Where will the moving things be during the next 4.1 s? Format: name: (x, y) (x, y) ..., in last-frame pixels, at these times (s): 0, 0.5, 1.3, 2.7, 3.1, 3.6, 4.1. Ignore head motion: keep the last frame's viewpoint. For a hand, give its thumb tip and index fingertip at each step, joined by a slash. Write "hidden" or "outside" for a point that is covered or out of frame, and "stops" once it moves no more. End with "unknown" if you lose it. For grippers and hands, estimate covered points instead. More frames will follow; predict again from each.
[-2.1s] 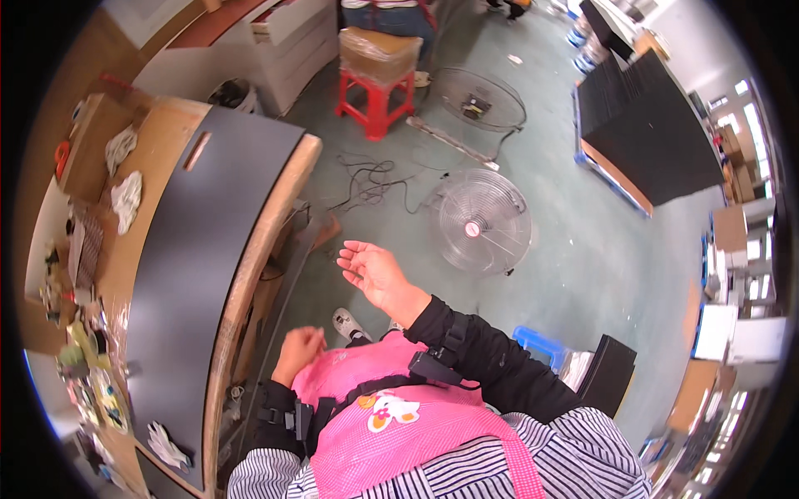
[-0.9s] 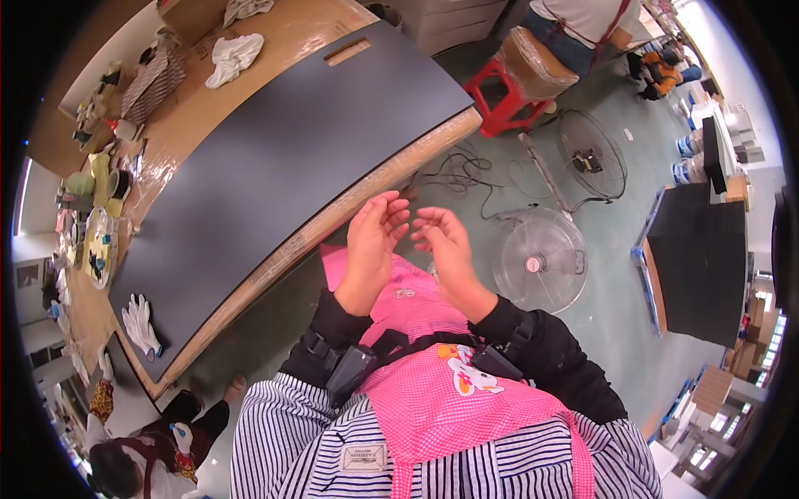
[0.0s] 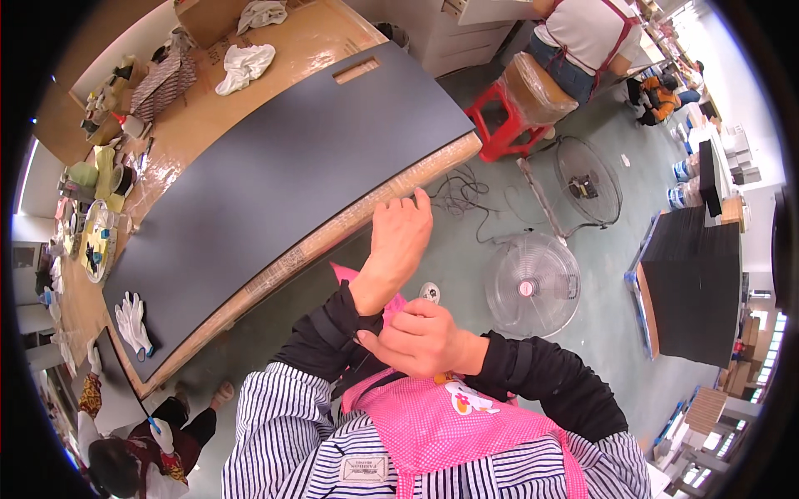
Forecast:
left hand: (411, 224)/(416, 193) (419, 253)/(411, 240) (353, 185)/(360, 183) (461, 287)/(464, 275) (437, 274)/(460, 272) (451, 287)/(466, 277) (459, 304)/(470, 283)
right hand: (381, 338)/(367, 336) (404, 260)/(418, 264) (392, 284)/(390, 283) (414, 203)/(403, 211) (419, 204)/(406, 213) (430, 204)/(416, 210) (428, 201)/(413, 212)

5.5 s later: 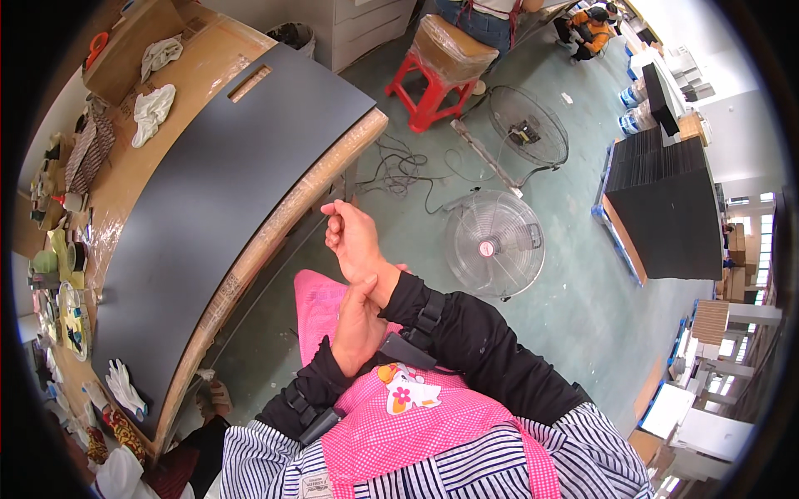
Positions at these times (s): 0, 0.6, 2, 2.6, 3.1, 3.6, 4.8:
left hand: (373, 282)/(394, 264) (356, 263)/(392, 256) (338, 249)/(370, 265) (465, 149)/(467, 155) (401, 42)/(407, 51) (390, 72)/(385, 76) outside
right hand: (338, 201)/(327, 209) (347, 201)/(336, 207) (337, 196)/(324, 204) (446, 95)/(436, 95) (518, 30)/(514, 26) outside outside

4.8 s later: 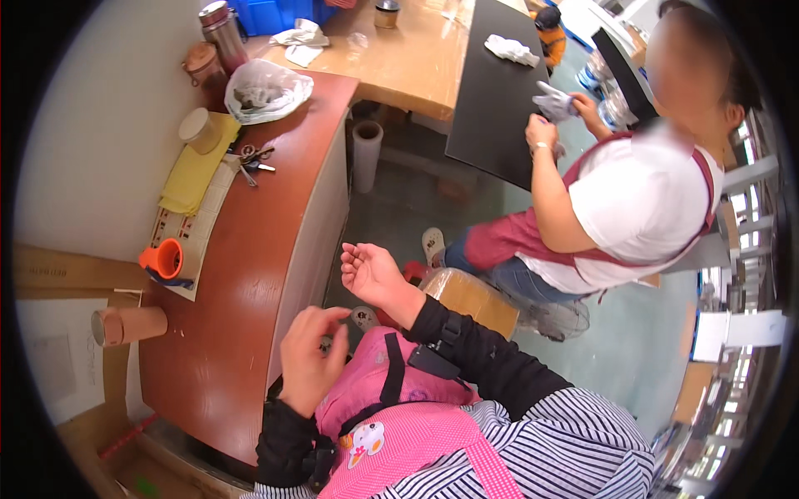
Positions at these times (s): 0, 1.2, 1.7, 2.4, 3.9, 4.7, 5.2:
left hand: (341, 328)/(341, 319) (326, 340)/(320, 329) (145, 477)/(153, 483) outside (121, 457)/(128, 469) (296, 322)/(295, 329) (301, 262)/(308, 261)
right hand: (359, 245)/(345, 247) (328, 287)/(324, 290) (323, 287)/(317, 288) (343, 275)/(336, 276) (302, 268)/(297, 274) (322, 247)/(317, 252) (331, 295)/(326, 301)

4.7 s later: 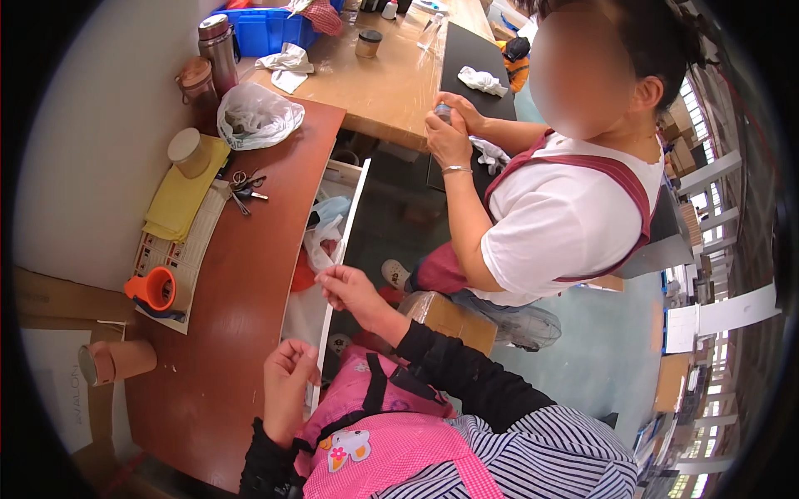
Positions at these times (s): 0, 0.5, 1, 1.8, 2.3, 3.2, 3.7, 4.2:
small clear ointment jar: (442, 114) (442, 114) (373, 196) (345, 197) (349, 199) (347, 206) (341, 210) (340, 208)
left hand: (315, 349)/(314, 355) (311, 289)/(317, 288) (373, 195)/(373, 173) (339, 197)/(349, 176) (344, 197)/(355, 177) (344, 203)/(348, 180) (333, 204)/(343, 185) (338, 200)/(344, 182)
right hand: (326, 274)/(320, 279) (331, 321)/(326, 326) (341, 339)/(337, 343) (342, 337)/(339, 341) (340, 337)/(335, 341) (335, 337)/(331, 341) unknown

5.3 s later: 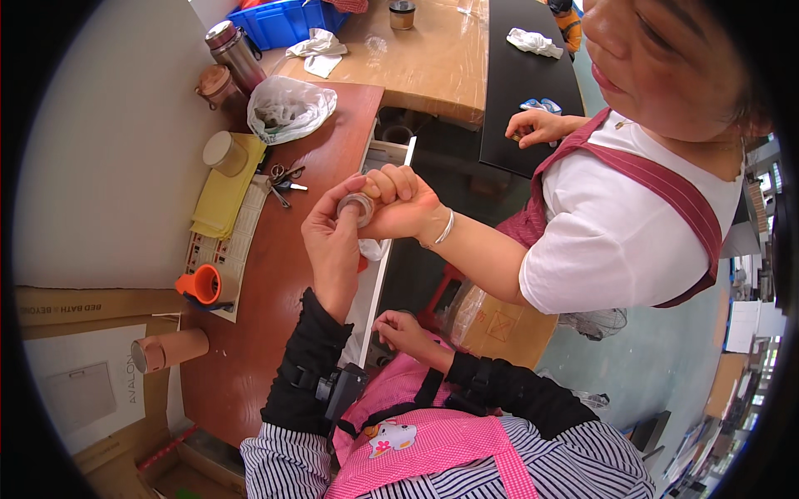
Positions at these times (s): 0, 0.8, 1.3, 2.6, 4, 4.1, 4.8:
left hand: (352, 200)/(360, 181) (342, 232)/(339, 198) (331, 314)/(276, 280) (294, 422)/(246, 417) (295, 495)/(279, 460) (295, 496)/(280, 461) outside
right hand: (377, 325)/(374, 329) (373, 308)/(369, 313) (301, 271)/(300, 275) (218, 378)/(216, 377) (235, 459)/(234, 457) stops

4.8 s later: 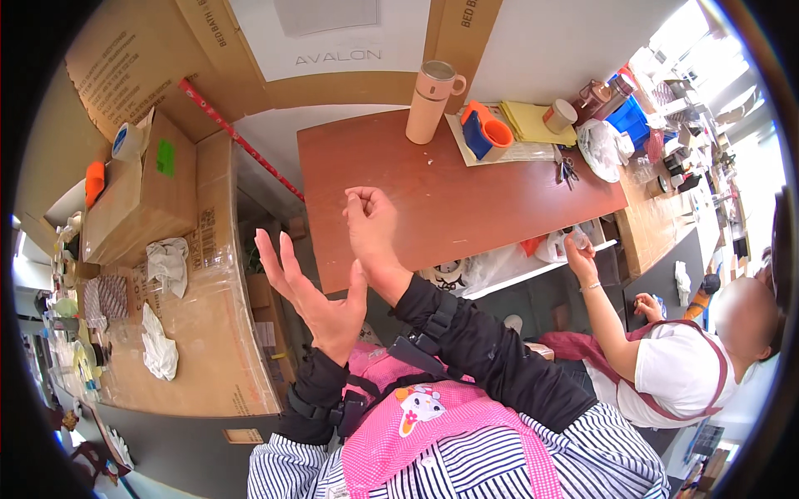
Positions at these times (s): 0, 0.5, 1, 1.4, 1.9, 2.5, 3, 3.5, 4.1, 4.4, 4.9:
left hand: (355, 262)/(287, 231) (361, 262)/(306, 246) (383, 254)/(345, 228) (408, 253)/(380, 215) (386, 243)/(352, 205) (404, 249)/(388, 208) (404, 247)/(374, 209) (398, 243)/(349, 201) (414, 265)/(386, 223) (420, 259)/(388, 226) (418, 268)/(405, 243)
right hand: (352, 194)/(349, 194) (356, 192)/(352, 194) (366, 183)/(365, 182) (388, 177)/(384, 176) (380, 181)/(377, 181) (387, 178)/(386, 179) (379, 185)/(374, 187) (385, 179)/(381, 178) (394, 173)/(390, 172) (396, 169)/(394, 168) (399, 170)/(396, 168)

